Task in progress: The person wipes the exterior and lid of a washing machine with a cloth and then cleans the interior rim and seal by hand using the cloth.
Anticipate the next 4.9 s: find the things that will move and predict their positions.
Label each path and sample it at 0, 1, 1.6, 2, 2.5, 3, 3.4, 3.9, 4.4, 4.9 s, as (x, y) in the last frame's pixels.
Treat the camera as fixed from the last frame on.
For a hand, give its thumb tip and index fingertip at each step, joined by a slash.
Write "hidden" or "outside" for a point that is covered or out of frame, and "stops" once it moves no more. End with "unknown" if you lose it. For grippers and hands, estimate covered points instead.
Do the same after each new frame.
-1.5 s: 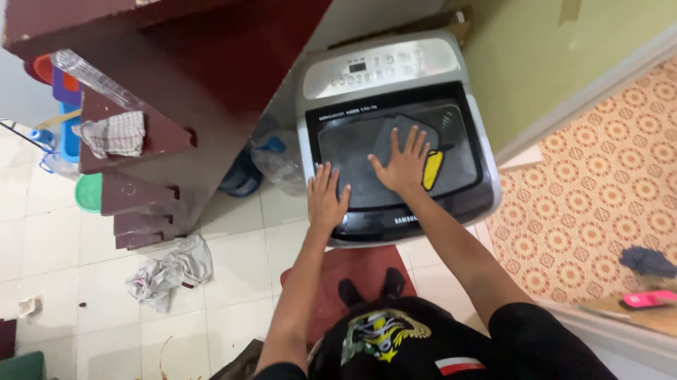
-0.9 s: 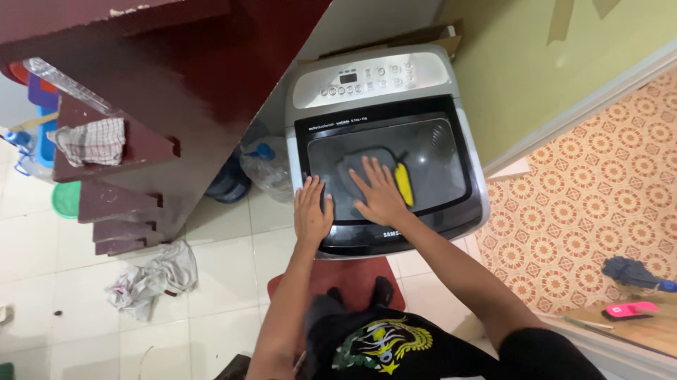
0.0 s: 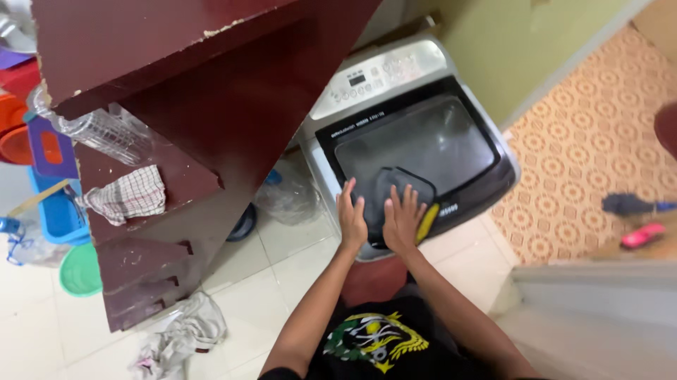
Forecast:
grey and yellow microfiber cloth: (402, 203) (335, 163) (334, 105) (343, 155) (390, 195) (453, 182) (473, 150) (441, 176) (444, 202) (460, 144)
left hand: (362, 198)/(352, 179) (362, 165)/(335, 149) (355, 128)/(343, 99) (364, 188)/(362, 154) (384, 244)/(413, 207) (412, 160)/(412, 136) (413, 157)/(408, 138) (407, 149)/(406, 132) (412, 153)/(407, 132) (412, 158)/(402, 138)
right hand: (387, 204)/(395, 188) (390, 196)/(405, 177) (387, 192)/(403, 175) (388, 191)/(411, 176) (383, 203)/(402, 190) (441, 176)/(476, 167) (466, 137)/(501, 138) (421, 173)/(452, 161) (434, 201)/(468, 196) (448, 130)/(480, 131)

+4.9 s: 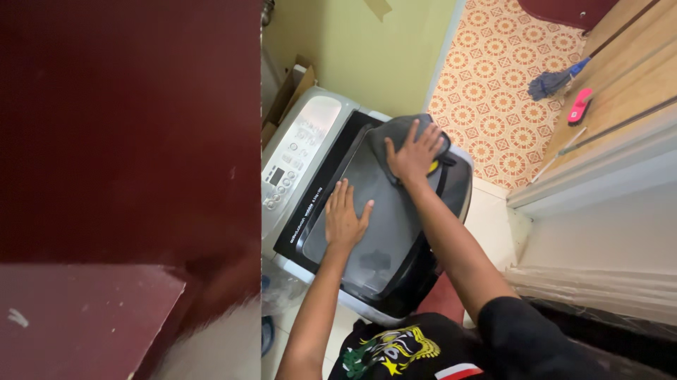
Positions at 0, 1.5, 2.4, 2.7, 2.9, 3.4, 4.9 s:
grey and yellow microfiber cloth: (408, 147) (393, 200) (430, 206) (432, 206) (416, 201) (394, 230) (345, 158)
left hand: (371, 203)/(350, 186) (366, 199)/(344, 178) (379, 250)/(348, 234) (388, 260)/(359, 252) (385, 260)/(359, 252) (372, 253)/(350, 246) (374, 256)/(354, 253)
right hand: (388, 141)/(420, 121) (375, 218)/(388, 183) (426, 221)/(431, 183) (424, 224)/(433, 187) (407, 219)/(415, 182) (400, 261)/(390, 222) (349, 183)/(344, 144)

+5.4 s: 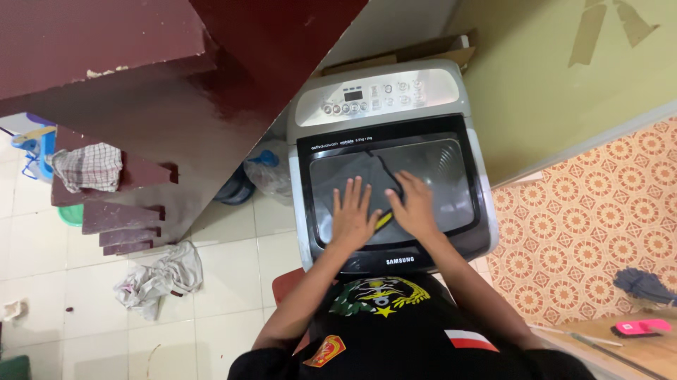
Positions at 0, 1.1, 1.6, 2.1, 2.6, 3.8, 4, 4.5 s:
grey and yellow microfiber cloth: (358, 192) (333, 182) (339, 162) (339, 197) (425, 191) (384, 189) (376, 221) (342, 204)
left hand: (378, 209)/(365, 183) (353, 200)/(331, 177) (362, 182)/(341, 151) (356, 225)/(336, 195) (348, 208)/(341, 186) (344, 202)/(332, 185) (344, 219)/(332, 202) (364, 228)/(346, 202)
right hand: (387, 193)/(395, 175) (412, 199)/(429, 178) (344, 185)/(347, 160) (330, 221)/(326, 196) (398, 209)/(420, 181) (359, 216)/(373, 184) (380, 241)/(376, 224) (407, 223)/(428, 202)

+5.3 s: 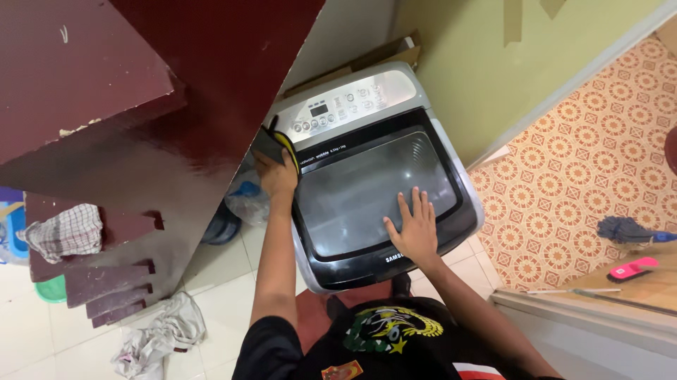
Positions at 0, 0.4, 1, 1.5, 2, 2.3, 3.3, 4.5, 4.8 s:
grey and yellow microfiber cloth: (275, 151) (294, 207) (362, 208) (418, 205) (415, 151) (400, 104) (402, 118) (403, 106) (384, 81)
left hand: (283, 148)/(251, 151) (317, 214)/(283, 206) (393, 233)/(366, 202) (362, 211)/(364, 205) (331, 175)/(308, 161) (332, 172)/(308, 158) (330, 174)/(307, 158) (335, 177)/(311, 160) unknown
right hand: (387, 219)/(401, 194) (385, 218)/(401, 193) (401, 207)/(405, 188) (381, 219)/(388, 188) (385, 147)/(396, 122) (379, 85)/(400, 70) (378, 107)/(393, 91) (378, 94)/(401, 77) (363, 64)/(380, 56)

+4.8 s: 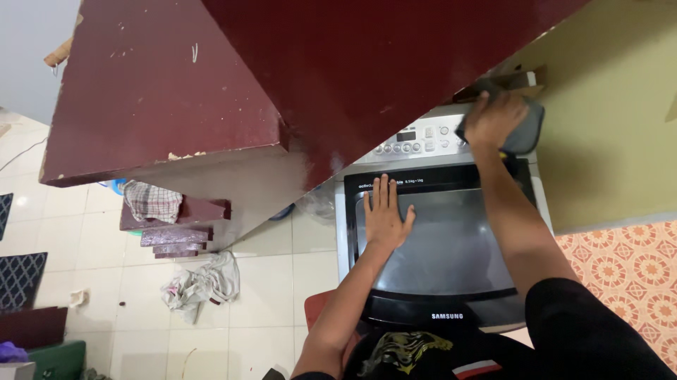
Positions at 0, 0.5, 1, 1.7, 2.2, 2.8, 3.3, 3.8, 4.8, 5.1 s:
grey and yellow microfiber cloth: (502, 120) (436, 127) (428, 176) (414, 181) (418, 149) (428, 107) (403, 146) (398, 145) (391, 133) (380, 163)
right hand: (487, 94)/(509, 90) (391, 126)/(411, 101) (402, 176)/(408, 156) (452, 168)/(464, 150) (449, 170)/(472, 149) (439, 165)/(469, 145) stops

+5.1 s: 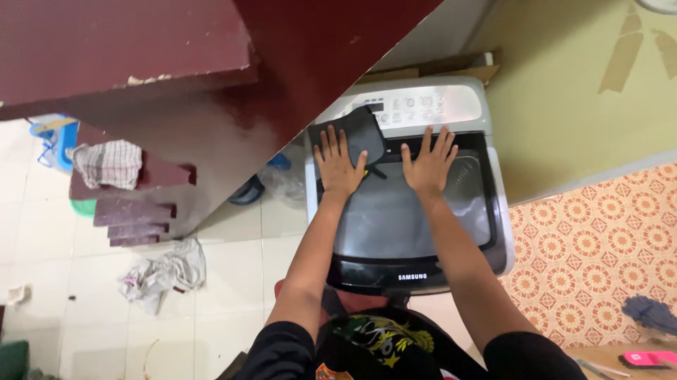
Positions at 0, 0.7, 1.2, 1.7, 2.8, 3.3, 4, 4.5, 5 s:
grey and yellow microfiber cloth: (347, 141) hidden hidden (335, 133) hidden (389, 104) (397, 149) (398, 163) (413, 141)
left hand: (364, 153)/(339, 130) (353, 99)/(324, 85) (324, 80)/(298, 73) (344, 136)/(312, 124) (337, 115)/(325, 112) (385, 100)/(380, 99) (411, 167)/(396, 138) (386, 182)/(375, 141) (365, 143)/(349, 121)
right hand: (405, 146)/(432, 126) (408, 146)/(435, 128) (408, 147)/(436, 128) (408, 147)/(435, 128) (407, 145)/(435, 126) (405, 148)/(433, 127) (437, 151)/(448, 132) (392, 156)/(395, 139) (384, 141)/(410, 115)

